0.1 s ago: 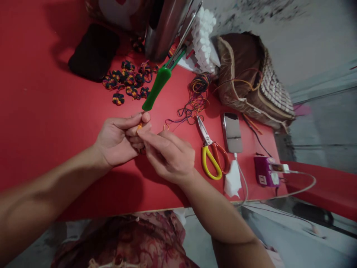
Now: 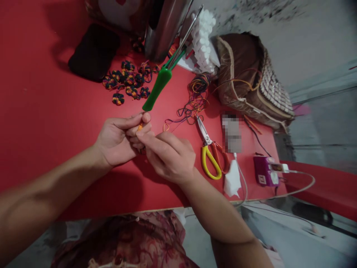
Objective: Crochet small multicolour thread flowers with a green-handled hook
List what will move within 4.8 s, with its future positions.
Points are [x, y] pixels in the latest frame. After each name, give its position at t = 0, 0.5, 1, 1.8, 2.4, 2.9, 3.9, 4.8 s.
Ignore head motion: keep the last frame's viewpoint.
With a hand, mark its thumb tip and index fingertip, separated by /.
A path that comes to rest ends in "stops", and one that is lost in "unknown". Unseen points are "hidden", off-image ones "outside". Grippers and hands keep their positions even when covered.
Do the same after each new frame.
green-handled crochet hook: [158, 86] [153, 83] [155, 84] [155, 82] [160, 87] [156, 83] [191, 135] [191, 145]
small multicolour crochet piece with working thread: [140, 128] [138, 129] [139, 129] [139, 130] [142, 130] [145, 129] [145, 151] [158, 132]
left hand: [141, 116]/[139, 120] [141, 115]/[133, 119] [144, 116]/[135, 120] [145, 114]/[134, 121] [148, 116]/[140, 122] [146, 117]/[148, 121] [162, 126]/[158, 146] [155, 134]/[160, 130]
right hand: [148, 144]/[136, 137] [149, 144]/[136, 134] [151, 150]/[137, 138] [151, 146]/[137, 132] [149, 147]/[137, 135] [154, 143]/[143, 138] [161, 137]/[155, 140] [165, 130]/[163, 131]

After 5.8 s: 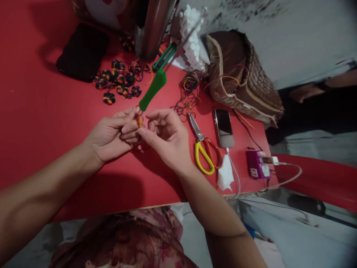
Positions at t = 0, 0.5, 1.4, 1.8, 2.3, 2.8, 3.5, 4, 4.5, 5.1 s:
green-handled crochet hook: [154, 89] [143, 89] [165, 103] [163, 101] [163, 98] [155, 94] [155, 93] [151, 90] [145, 82] [169, 126]
small multicolour crochet piece with working thread: [139, 121] [128, 127] [139, 130] [139, 129] [137, 131] [132, 132] [133, 131] [132, 131] [132, 128] [140, 132]
left hand: [140, 114]/[137, 115] [134, 118]/[128, 115] [135, 122]/[132, 124] [135, 122]/[135, 123] [138, 123]/[140, 120] [139, 122]/[133, 121] [138, 123]/[133, 121] [137, 122]/[130, 120] [135, 121]/[128, 116] [147, 120]/[141, 127]
right hand: [136, 131]/[145, 119] [132, 141]/[123, 134] [149, 129]/[139, 126] [152, 129]/[142, 126] [148, 132]/[137, 131] [143, 141]/[130, 137] [145, 138]/[132, 133] [144, 140]/[130, 134] [145, 140]/[131, 135] [151, 129]/[150, 121]

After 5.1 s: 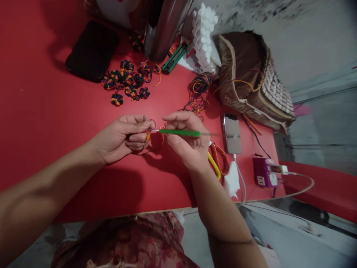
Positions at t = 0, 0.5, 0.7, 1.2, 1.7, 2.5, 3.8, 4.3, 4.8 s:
green-handled crochet hook: [180, 133] [190, 143] [188, 143] [181, 142] [181, 141] [195, 141] [173, 148] [191, 131] [183, 130]
small multicolour crochet piece with working thread: [148, 136] [154, 130] [154, 128] [156, 129] [156, 133] [156, 133] [154, 124] [151, 133] [158, 127]
left hand: [155, 124]/[150, 132] [160, 124]/[161, 123] [160, 126]/[162, 121] [161, 132]/[165, 119] [157, 127]/[165, 115] [156, 127]/[166, 117] [150, 120]/[157, 106] [146, 126]/[159, 117] [153, 123]/[157, 112]
right hand: [161, 135]/[160, 126] [164, 133]/[161, 129] [162, 132]/[160, 128] [160, 131]/[155, 130] [170, 127]/[161, 123] [187, 122]/[177, 133] [154, 131]/[149, 126] [184, 109]/[173, 126] [181, 110]/[169, 119]

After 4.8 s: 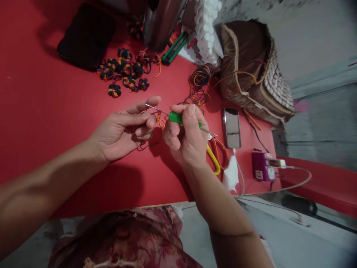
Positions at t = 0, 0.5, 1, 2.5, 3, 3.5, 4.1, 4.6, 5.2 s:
green-handled crochet hook: [185, 121] [182, 122] [180, 123] [182, 126] [172, 139] [173, 137] [174, 135] [171, 139] [175, 134]
small multicolour crochet piece with working thread: [158, 118] [155, 118] [151, 122] [154, 116] [154, 115] [151, 116] stops
left hand: [152, 115]/[158, 102] [151, 114]/[155, 103] [151, 108]/[147, 100] [147, 112]/[155, 96] [145, 111]/[153, 94] [145, 110]/[153, 93] [149, 111]/[155, 93] [149, 111]/[154, 92] [145, 108]/[152, 93]
right hand: [183, 99]/[170, 110] [184, 95]/[167, 110] [176, 100]/[165, 116] [181, 107]/[168, 112] [151, 120]/[149, 110] unknown

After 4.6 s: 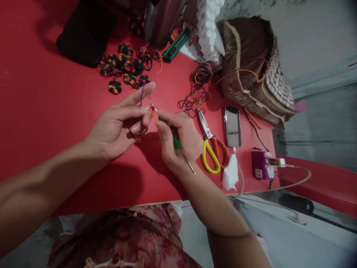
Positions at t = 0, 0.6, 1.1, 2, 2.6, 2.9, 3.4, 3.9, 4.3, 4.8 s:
green-handled crochet hook: [172, 136] [176, 131] [181, 121] [180, 121] [181, 121] [183, 124] [185, 125] [185, 126] [181, 118] [185, 131]
small multicolour crochet piece with working thread: [153, 112] [151, 111] [148, 107] [146, 106] [137, 106] [133, 110] [131, 118] [136, 127] [152, 113] [153, 122]
left hand: [150, 108]/[155, 88] [146, 105]/[153, 89] [144, 101]/[152, 86] [140, 102]/[149, 84] [130, 99]/[147, 82] [128, 100]/[147, 88] [127, 106]/[142, 97] [136, 118]/[149, 110] [149, 108]/[158, 96] [150, 110]/[164, 92]
right hand: [154, 125]/[148, 114] [160, 119]/[154, 112] [170, 112]/[161, 106] [170, 109]/[162, 105] [171, 110]/[165, 110] [170, 113]/[167, 113] [170, 118]/[168, 119] [169, 120]/[168, 123] [170, 107]/[163, 104] [158, 120]/[160, 117]

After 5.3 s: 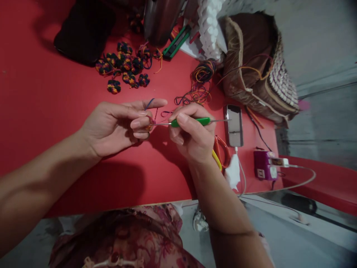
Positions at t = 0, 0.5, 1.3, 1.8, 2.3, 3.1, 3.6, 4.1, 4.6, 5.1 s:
green-handled crochet hook: [190, 122] [193, 125] [189, 121] [187, 127] [186, 134] [164, 137] [192, 120] [188, 116] [187, 120] [169, 136]
small multicolour crochet piece with working thread: [151, 127] [149, 118] [153, 126] [150, 117] [147, 112] [150, 116] [149, 120] [156, 113] [153, 112] [152, 109]
left hand: [146, 112]/[163, 103] [146, 110]/[159, 98] [152, 116]/[165, 106] [154, 106]/[157, 93] [149, 102]/[152, 90] [155, 107]/[158, 88] [148, 109]/[160, 96] [154, 108]/[162, 91] [154, 108]/[160, 86] [148, 109]/[153, 86]

